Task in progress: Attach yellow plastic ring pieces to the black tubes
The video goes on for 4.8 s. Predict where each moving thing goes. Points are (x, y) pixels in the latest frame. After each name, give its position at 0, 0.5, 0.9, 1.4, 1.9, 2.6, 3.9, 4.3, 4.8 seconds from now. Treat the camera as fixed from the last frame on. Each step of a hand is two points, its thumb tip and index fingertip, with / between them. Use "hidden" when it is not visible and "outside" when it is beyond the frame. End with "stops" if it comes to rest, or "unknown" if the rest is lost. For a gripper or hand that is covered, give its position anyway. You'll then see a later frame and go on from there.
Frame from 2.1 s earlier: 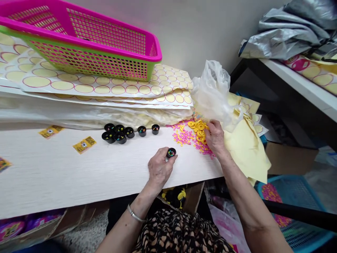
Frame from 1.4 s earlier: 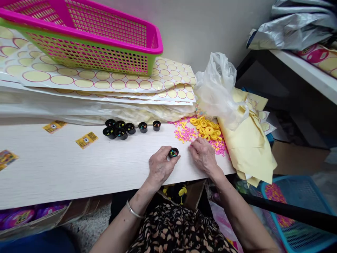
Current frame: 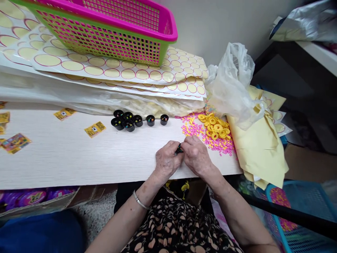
right hand: (186, 147)/(182, 152) (186, 149)/(183, 148) (184, 146)/(181, 149) (194, 156)/(196, 160) (196, 155)/(194, 156) (183, 147)/(181, 150) (184, 143)/(186, 145) (195, 138)/(195, 141) (214, 130)/(212, 130)

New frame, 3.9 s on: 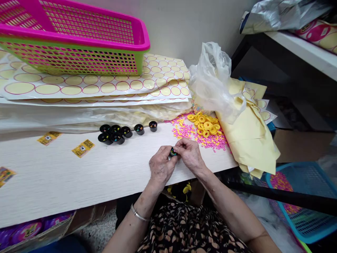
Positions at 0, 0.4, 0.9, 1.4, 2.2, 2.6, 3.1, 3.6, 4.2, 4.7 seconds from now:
yellow plastic ring piece: hidden hidden hidden (191, 151) (194, 148) (175, 152) (175, 152) (176, 152) (182, 150) (181, 150)
left hand: (176, 155)/(176, 151) (177, 153)/(175, 149) (177, 153)/(174, 150) (179, 155)/(175, 151) (179, 155)/(176, 151) (174, 156)/(175, 153) (171, 150)/(174, 150) (175, 148)/(177, 150) (182, 144)/(180, 151) (181, 144)/(178, 150)
right hand: (175, 147)/(176, 149) (185, 141)/(185, 144) (203, 129)/(201, 129) (197, 149)/(198, 146) (193, 152)/(194, 146) (176, 156)/(173, 151) (173, 154)/(173, 155) (181, 159)/(183, 155) (176, 153)/(181, 149) (173, 152)/(180, 151)

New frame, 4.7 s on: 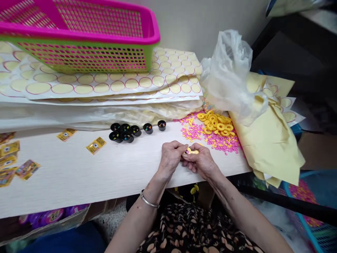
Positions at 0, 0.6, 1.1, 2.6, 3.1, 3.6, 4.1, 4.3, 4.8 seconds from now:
black plastic tube: hidden (183, 155) (187, 167) (172, 163) (173, 164) (172, 164) (174, 164) stops
yellow plastic ring piece: (190, 150) (186, 151) (193, 166) (177, 160) (176, 162) (175, 162) (178, 161) stops
left hand: (190, 145)/(186, 150) (192, 161)/(191, 153) (200, 170)/(197, 166) (182, 165)/(180, 160) (180, 166)/(180, 165) (181, 165)/(180, 164) (182, 166)/(181, 163) (183, 166)/(182, 165) (184, 169)/(185, 160)
right hand: (182, 154)/(189, 151) (193, 156)/(188, 156) (203, 173)/(201, 164) (192, 159)/(188, 162) (179, 162)/(177, 167) (178, 160)/(176, 167) (187, 182)/(189, 188) (192, 170)/(190, 161) (187, 169)/(186, 162)

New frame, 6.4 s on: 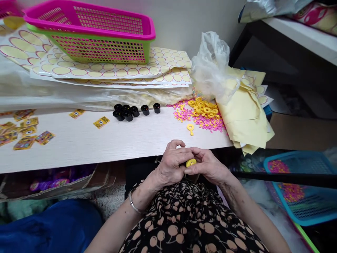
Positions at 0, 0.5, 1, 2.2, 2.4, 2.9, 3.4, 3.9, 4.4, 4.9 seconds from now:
black plastic tube: hidden hidden hidden (183, 171) (183, 171) (182, 173) (173, 140) hidden hidden hidden
yellow plastic ring piece: (191, 163) (192, 175) (191, 172) (188, 171) (189, 171) (187, 174) (178, 139) (179, 139) (186, 160) (189, 174)
left hand: (194, 163)/(196, 165) (197, 179)/(196, 176) (195, 175)/(195, 170) (193, 176)/(192, 169) (193, 178)/(192, 168) (191, 178)/(192, 171) (179, 145)/(180, 137) (182, 143)/(182, 139) (184, 164)/(190, 159) (193, 178)/(194, 173)
right hand: (188, 173)/(182, 155) (189, 184)/(187, 169) (189, 179)/(185, 164) (186, 181)/(185, 166) (188, 183)/(185, 167) (185, 183)/(183, 166) (196, 134)/(193, 136) (175, 141)/(177, 135) (177, 167)/(175, 157) (185, 182)/(182, 169)

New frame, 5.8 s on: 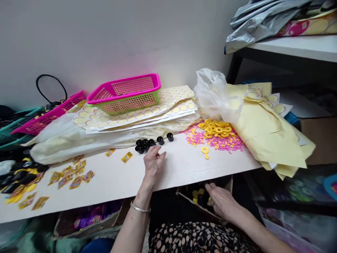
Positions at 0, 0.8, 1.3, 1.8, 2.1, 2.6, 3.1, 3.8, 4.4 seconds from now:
black plastic tube: (170, 136) (188, 155) (190, 159) stops
left hand: (165, 152)/(163, 148) (191, 158)/(191, 152) (197, 163)/(191, 152) (197, 165)/(194, 158) (198, 165)/(194, 157) (197, 165)/(193, 154) (197, 164)/(194, 155) (197, 165)/(194, 155) (199, 164)/(196, 162)
right hand: (213, 203)/(204, 189) (220, 148)/(220, 151) (222, 151)/(219, 151) (217, 155)/(216, 158) (217, 154)/(217, 158) (218, 156)/(216, 160) (218, 157)/(220, 160) (220, 154)/(220, 158) (195, 158)/(193, 161)

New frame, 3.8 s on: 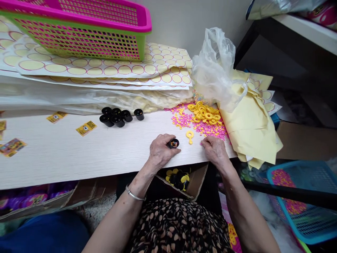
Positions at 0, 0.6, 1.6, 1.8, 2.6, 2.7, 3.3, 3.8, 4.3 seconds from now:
black plastic tube: (173, 143) (172, 145) (173, 145) (173, 145) (171, 146) (170, 146) hidden hidden (174, 150)
yellow plastic ring piece: (190, 136) (190, 136) (190, 136) (189, 136) (176, 143) (176, 143) (176, 147) stops
left hand: (178, 150)/(176, 139) (180, 149)/(177, 147) (180, 152)/(176, 145) (179, 153)/(176, 140) (173, 149)/(176, 148) (173, 150)/(176, 144) (176, 139)/(177, 143) (176, 137)/(178, 143) (183, 157)/(182, 146)
right hand: (203, 141)/(202, 145) (178, 144)/(175, 146) (190, 140)/(190, 140) (187, 138)/(193, 134) (175, 147)/(175, 145) (175, 147)/(174, 145) (177, 138)/(176, 144) (176, 137)/(175, 143) (181, 141)/(177, 146)

